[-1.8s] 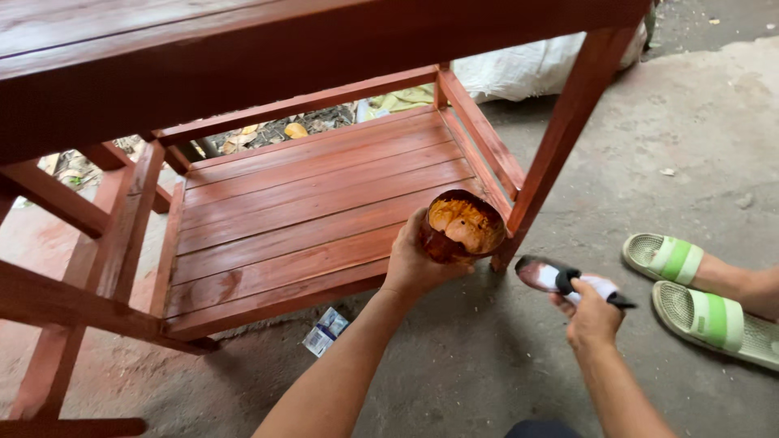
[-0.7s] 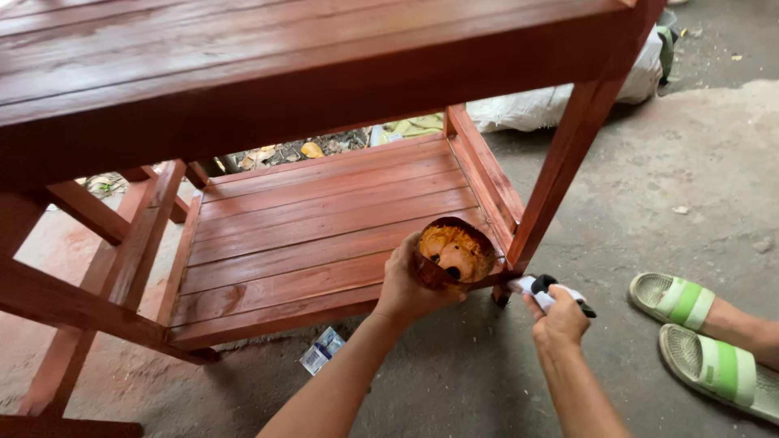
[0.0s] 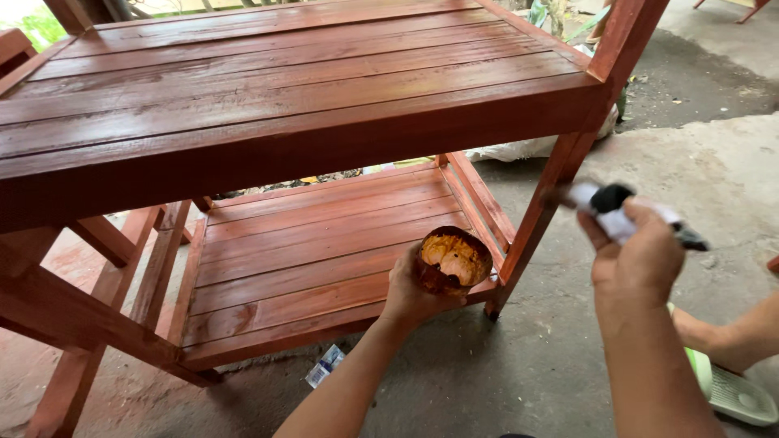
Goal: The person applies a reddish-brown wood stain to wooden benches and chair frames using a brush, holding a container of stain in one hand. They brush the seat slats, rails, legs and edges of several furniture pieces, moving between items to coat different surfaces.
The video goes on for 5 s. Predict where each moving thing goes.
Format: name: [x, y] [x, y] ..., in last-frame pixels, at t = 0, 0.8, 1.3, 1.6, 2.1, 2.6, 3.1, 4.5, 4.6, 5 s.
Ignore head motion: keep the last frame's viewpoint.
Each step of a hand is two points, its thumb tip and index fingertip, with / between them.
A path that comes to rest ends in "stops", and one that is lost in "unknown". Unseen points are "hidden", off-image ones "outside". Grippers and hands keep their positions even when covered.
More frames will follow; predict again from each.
cut plastic stain container: [453, 262] [449, 280] [439, 288] [441, 286] [467, 275] [485, 254] [487, 240] [411, 272] [397, 276] [335, 296]
black paintbrush with white wrap: [618, 209] [542, 326] [543, 351] [535, 336] [581, 265] [672, 158] [744, 101] [537, 281] [515, 284] [413, 306]
left hand: [465, 298]/[429, 240] [459, 320]/[421, 260] [448, 328]/[409, 269] [454, 324]/[416, 268] [485, 308]/[444, 249] [504, 286]/[460, 226] [514, 266]/[463, 206] [445, 292]/[389, 245] [432, 293]/[377, 250] [358, 317]/[299, 279]
right hand: [632, 205]/[638, 200] [552, 306]/[553, 299] [552, 327]/[553, 323] [547, 307]/[544, 312] [597, 244]/[592, 250] [705, 130]/[689, 142] outside/[777, 77] [519, 276]/[520, 268] [497, 279]/[496, 272] [394, 299]/[399, 289]

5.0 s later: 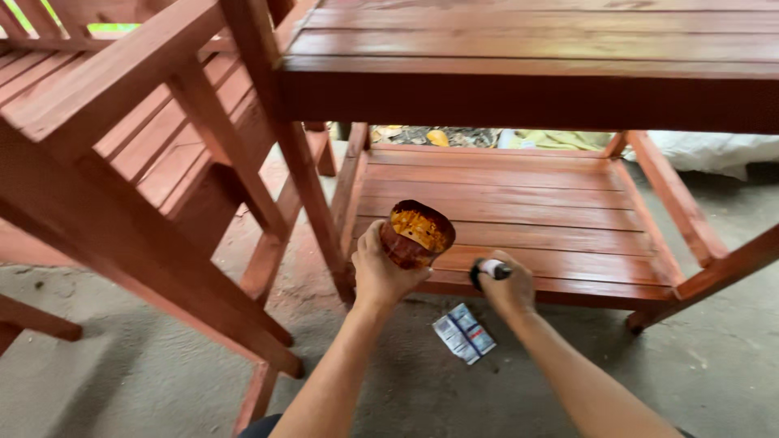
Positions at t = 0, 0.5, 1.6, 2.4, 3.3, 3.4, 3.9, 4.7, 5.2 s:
cut plastic stain container: [416, 235] [383, 234] [410, 251] [394, 226] [435, 226] [437, 230] [412, 233] [418, 231] [453, 236]
black paintbrush with white wrap: [489, 270] [406, 265] [673, 263] [460, 255] [603, 253] [641, 257] [644, 242] [601, 232] [574, 227]
left hand: [434, 262]/[386, 209] [397, 268]/[343, 221] [433, 282]/[376, 229] [421, 256]/[356, 215] [458, 258]/[398, 211] [458, 262]/[402, 213] [435, 263]/[377, 218] [437, 268]/[372, 220] [469, 273]/[415, 223]
right hand: [472, 258]/[479, 249] [372, 240]/[370, 227] [657, 253]/[667, 247] [443, 239]/[445, 231] [592, 238]/[595, 230] [629, 241]/[629, 235] [622, 224]/[627, 220] [424, 191]/[407, 186] [563, 206]/[566, 203]

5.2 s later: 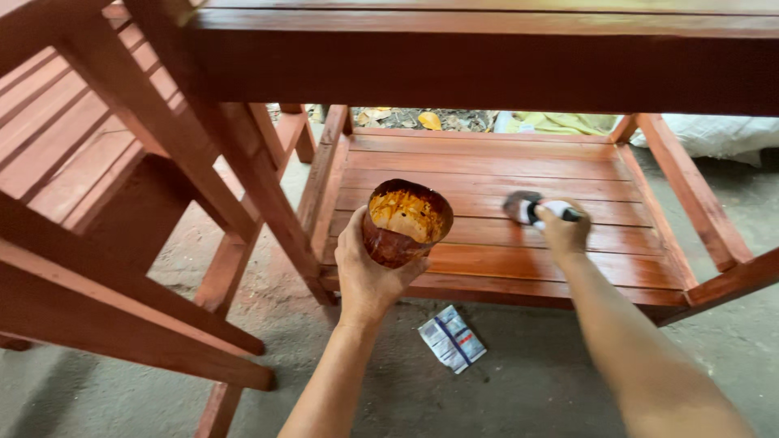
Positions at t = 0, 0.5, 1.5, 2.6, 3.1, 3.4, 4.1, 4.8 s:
cut plastic stain container: [405, 223] [416, 223] [394, 209] [408, 264] [434, 272] [435, 266] [325, 255] [330, 250]
black paintbrush with white wrap: [540, 211] [698, 247] [606, 276] [546, 206] [462, 291] [453, 280] [423, 273] [420, 202]
left hand: [423, 262]/[364, 208] [439, 260]/[388, 210] [422, 244]/[360, 209] [421, 304]/[376, 228] [447, 304]/[411, 232] [438, 293]/[407, 232] [352, 294]/[277, 251] [360, 283]/[284, 257]
right hand: [530, 188]/[533, 185] [689, 226]/[690, 223] [585, 262]/[592, 254] [542, 215]/[550, 196] [456, 296]/[447, 290] [449, 285]/[442, 272] [425, 263]/[432, 259] [415, 192]/[419, 194]

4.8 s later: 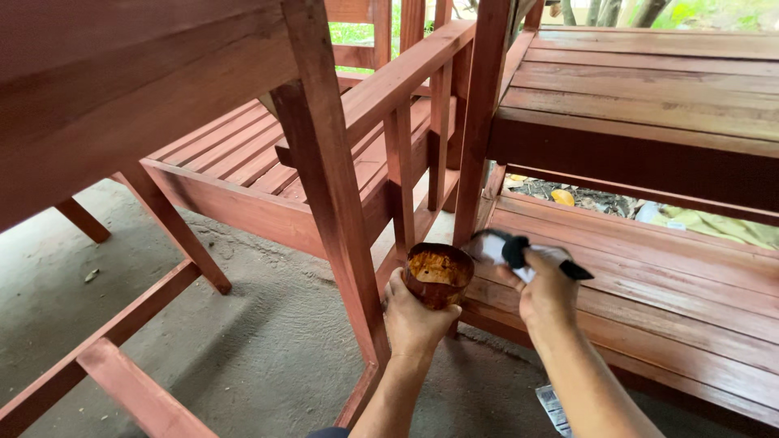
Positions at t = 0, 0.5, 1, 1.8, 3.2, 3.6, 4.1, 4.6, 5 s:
cut plastic stain container: [438, 275] [448, 258] [441, 257] [434, 257] [423, 260] [427, 259] [424, 270] [414, 275] [417, 276]
black paintbrush with white wrap: [523, 254] [563, 220] [547, 255] [516, 293] [503, 331] [535, 287] [507, 287] [507, 273] [510, 329]
left hand: [456, 308]/[401, 270] [472, 291]/[407, 249] [464, 287]/[397, 249] [458, 286]/[393, 251] [445, 288]/[386, 254] [451, 288]/[389, 252] [451, 300]/[390, 263] [444, 300]/[391, 266] [444, 304]/[392, 267]
right hand: [521, 244]/[524, 248] [581, 220]/[569, 213] [559, 247]/[555, 249] [519, 292]/[523, 288] [502, 324]/[514, 320] [537, 289]/[549, 284] [499, 281]/[507, 276] [499, 267]/[503, 259] [504, 329]/[514, 326]

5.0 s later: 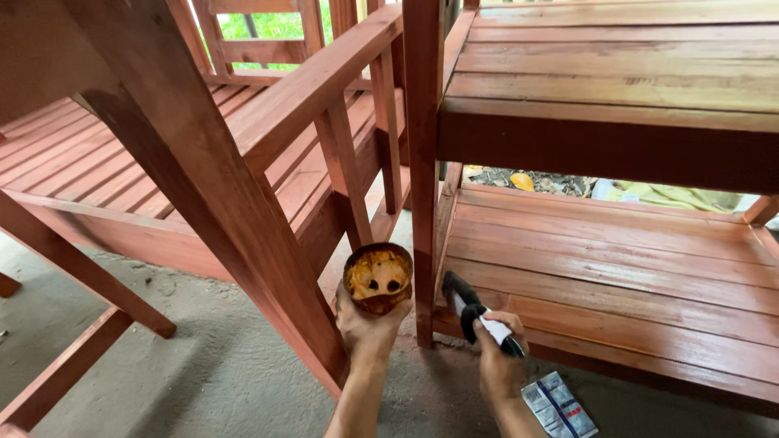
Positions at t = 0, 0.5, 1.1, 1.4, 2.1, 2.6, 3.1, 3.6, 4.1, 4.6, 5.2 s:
cut plastic stain container: [379, 277] [409, 298] [444, 313] [445, 313] [454, 307] [448, 305] [451, 307] [417, 297] [414, 303] [414, 278] [417, 272]
black paintbrush with white wrap: [481, 318] [517, 276] [478, 329] [476, 323] [484, 334] [509, 314] [480, 333] [507, 237] [471, 332] [457, 350] [480, 318]
left hand: [411, 303]/[352, 272] [435, 326]/[382, 271] [455, 344]/[420, 280] [460, 343]/[422, 281] [467, 333]/[419, 277] [461, 328]/[406, 268] [448, 333]/[414, 277] [433, 343]/[371, 291] [436, 360]/[390, 288] [444, 321]/[371, 272] [451, 318]/[374, 270]
right hand: [475, 319]/[484, 314] [514, 289]/[525, 273] [474, 342]/[470, 334] [465, 339]/[461, 325] [464, 342]/[465, 332] [502, 327]/[503, 308] [467, 339]/[466, 324] [502, 253]/[507, 247] [463, 329]/[459, 331] [450, 346]/[443, 346] [466, 313]/[462, 315]

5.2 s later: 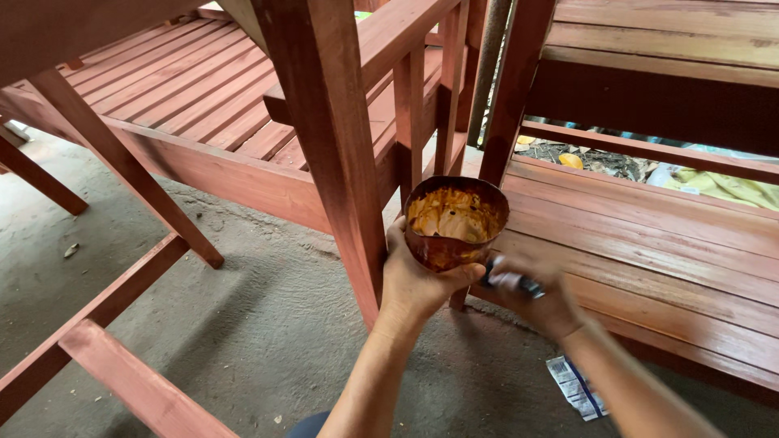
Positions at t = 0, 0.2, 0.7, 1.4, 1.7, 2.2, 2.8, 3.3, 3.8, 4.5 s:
cut plastic stain container: [454, 223] [455, 224] [456, 221] [451, 238] [447, 237] [484, 239] [569, 237] [513, 218] [457, 221] [543, 236]
black paintbrush with white wrap: [508, 279] [479, 311] [479, 305] [550, 175] [577, 250] [531, 284] outside [755, 358] [515, 319] [602, 378]
left hand: [483, 269]/[411, 217] [482, 269]/[412, 219] [486, 266]/[419, 215] [479, 277]/[428, 224] [472, 274]/[407, 231] [512, 284]/[445, 224] [600, 282]/[534, 228] [550, 258]/[484, 211] [494, 255]/[434, 222] [571, 274]/[508, 220]
right hand: [494, 272]/[490, 273] [470, 308]/[464, 303] [470, 303]/[467, 297] [542, 177]/[539, 174] [573, 245]/[592, 233] [518, 275]/[529, 273] outside [756, 335]/[761, 329] [502, 313]/[513, 309] [590, 372]/[602, 365]

